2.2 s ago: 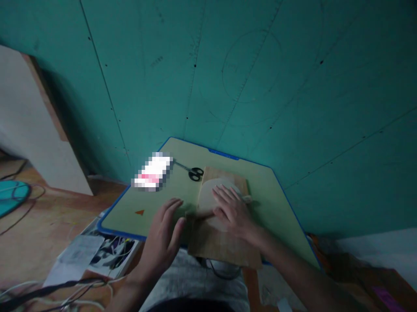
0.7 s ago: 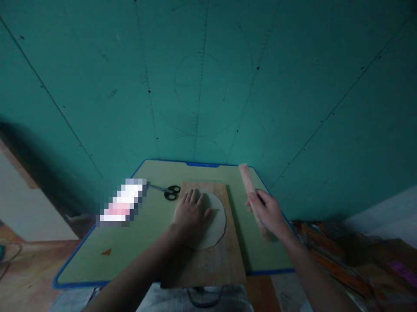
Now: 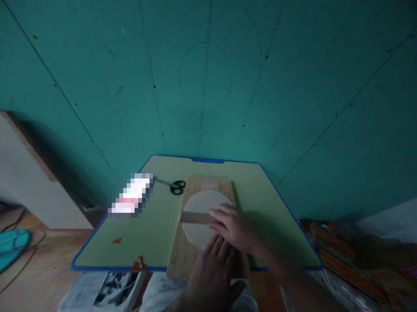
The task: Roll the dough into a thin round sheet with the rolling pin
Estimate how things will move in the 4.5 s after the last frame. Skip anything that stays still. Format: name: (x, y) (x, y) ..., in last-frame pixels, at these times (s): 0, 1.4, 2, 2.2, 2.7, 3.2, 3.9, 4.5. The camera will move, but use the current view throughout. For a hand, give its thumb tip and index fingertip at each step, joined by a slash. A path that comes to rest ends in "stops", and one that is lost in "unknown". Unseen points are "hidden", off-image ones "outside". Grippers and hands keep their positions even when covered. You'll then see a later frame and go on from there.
wooden rolling pin: (216, 220) (199, 210) (206, 223) (197, 202) (203, 214) (198, 197) (196, 195) (208, 202)
left hand: (247, 287)/(241, 245) (242, 276)/(247, 249) (244, 272)/(242, 245) (243, 273)/(243, 246) (219, 279)/(210, 235) (228, 297)/(212, 234) (230, 294)/(214, 234) (222, 281)/(209, 236)
right hand: (210, 223)/(206, 216) (186, 205)/(182, 190) (196, 217)/(192, 202) (185, 191)/(184, 181) (196, 211)/(194, 198) (188, 185)/(188, 178) (183, 185)/(184, 174) (204, 206)/(203, 200)

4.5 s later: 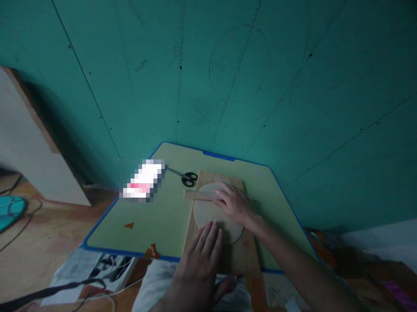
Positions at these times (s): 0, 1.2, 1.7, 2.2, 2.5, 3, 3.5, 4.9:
wooden rolling pin: (218, 198) (287, 228) (286, 228) (285, 227) (285, 227) (288, 228) (281, 216) (217, 207)
round dough sheet: (219, 213) (213, 211) (224, 206) (222, 204) (223, 212) (217, 212) (220, 212) (221, 210)
left hand: (232, 277)/(224, 232) (214, 185)/(209, 181) (226, 181)/(219, 184) (206, 204)/(204, 205) (205, 219)/(204, 215) (233, 203)/(228, 188) (209, 197)/(210, 184) (230, 271)/(238, 251)
right hand: (215, 201)/(213, 194) (288, 213)/(278, 219) (288, 213)/(278, 220) (287, 213)/(276, 220) (284, 212)/(275, 221) (282, 211)/(277, 216) (275, 208)/(270, 212) (203, 201)/(206, 186)

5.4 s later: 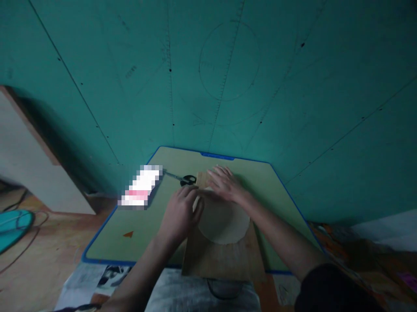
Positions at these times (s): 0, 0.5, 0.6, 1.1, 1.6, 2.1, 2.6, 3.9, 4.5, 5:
wooden rolling pin: (214, 193) (219, 204) (220, 198) (221, 202) (211, 182) (214, 193) (210, 182) (223, 217) (259, 223) (245, 225)
wooden cutting board: (222, 221) (222, 221) (222, 221) (222, 221) (222, 221) (222, 221) (222, 221) (222, 221) (221, 222) (225, 237)
left hand: (201, 199)/(204, 195) (212, 195)/(204, 183) (212, 186)/(205, 176) (219, 205)/(208, 188) (207, 169)/(199, 166) (214, 189)/(205, 177) (207, 171)/(202, 170) (207, 227)/(214, 215) (185, 251)/(184, 235) (182, 268)/(180, 256)
right hand: (206, 185)/(207, 174) (228, 197)/(229, 186) (227, 186)/(227, 177) (232, 196)/(229, 185) (218, 165)/(216, 166) (224, 181)/(221, 172) (217, 166)/(215, 170) (234, 222)/(231, 211) (269, 242)/(262, 241) unknown

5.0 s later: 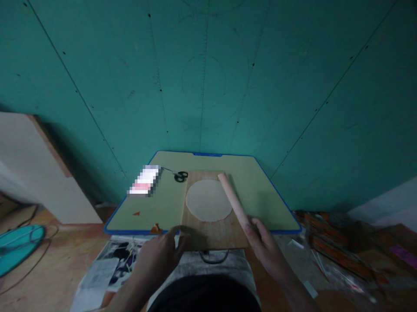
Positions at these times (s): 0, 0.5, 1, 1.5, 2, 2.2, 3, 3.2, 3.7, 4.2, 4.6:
wooden rolling pin: (230, 201) (219, 203) (225, 189) (222, 195) (225, 189) (224, 195) (225, 194) (221, 201) (210, 182) (212, 187) (210, 182)
left hand: (180, 233)/(179, 229) (209, 191)/(208, 184) (224, 174)/(223, 170) (217, 184)/(214, 176) (223, 172)/(219, 169) (220, 184)/(216, 176) (226, 195)/(221, 186) (217, 216)/(217, 197) (207, 171)/(203, 168) (207, 177)/(204, 171) (208, 171)/(201, 168)

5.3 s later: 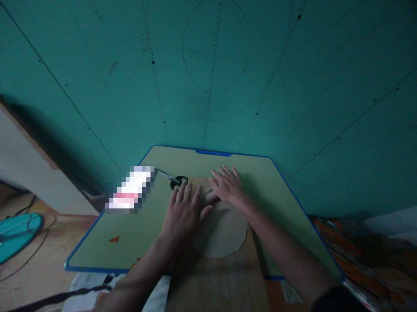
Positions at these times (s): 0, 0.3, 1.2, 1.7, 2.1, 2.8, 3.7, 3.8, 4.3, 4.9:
wooden rolling pin: (206, 199) (200, 197) (217, 237) (219, 242) (213, 225) (210, 266) (225, 230) (225, 216) (227, 223) (231, 211)
left hand: (208, 206)/(199, 188) (202, 197)/(194, 184) (195, 245)/(195, 220) (196, 251)/(195, 222) (209, 193)/(203, 190) (197, 278)/(197, 241) (216, 199)/(212, 192) (220, 186)/(216, 183) (221, 192)/(215, 188) (229, 187)/(223, 189)
right hand: (209, 178)/(211, 171) (204, 173)/(204, 167) (227, 276)/(222, 237) (222, 285)/(222, 242) (222, 250)/(222, 220) (212, 294)/(219, 247) (247, 226)/(243, 217) (251, 208)/(245, 204) (246, 239)/(245, 219) (249, 218)/(250, 218)

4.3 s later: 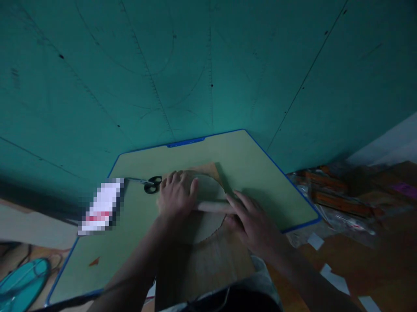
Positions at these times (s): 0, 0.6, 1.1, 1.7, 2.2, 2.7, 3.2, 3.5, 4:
wooden rolling pin: (208, 206) (211, 194) (214, 177) (194, 199) (116, 223) (90, 235) (110, 221) (102, 229) (115, 241)
round dough sheet: (195, 208) (195, 208) (195, 208) (195, 208) (197, 206) (199, 204) (200, 203) stops
left hand: (195, 180)/(191, 178) (202, 173)/(200, 176) (209, 154)/(205, 157) (189, 202)/(187, 197) (121, 216)/(131, 221) (117, 229)/(108, 234) (127, 232)/(125, 228) (103, 238)/(121, 225) (108, 249)/(135, 227)
right hand: (228, 215)/(225, 197) (229, 194)/(233, 194) (238, 173)/(233, 171) (224, 200)/(220, 182) (191, 202)/(191, 182) (188, 200)/(192, 180) (190, 197)/(193, 178) (189, 199)/(193, 178) (188, 203)/(192, 181)

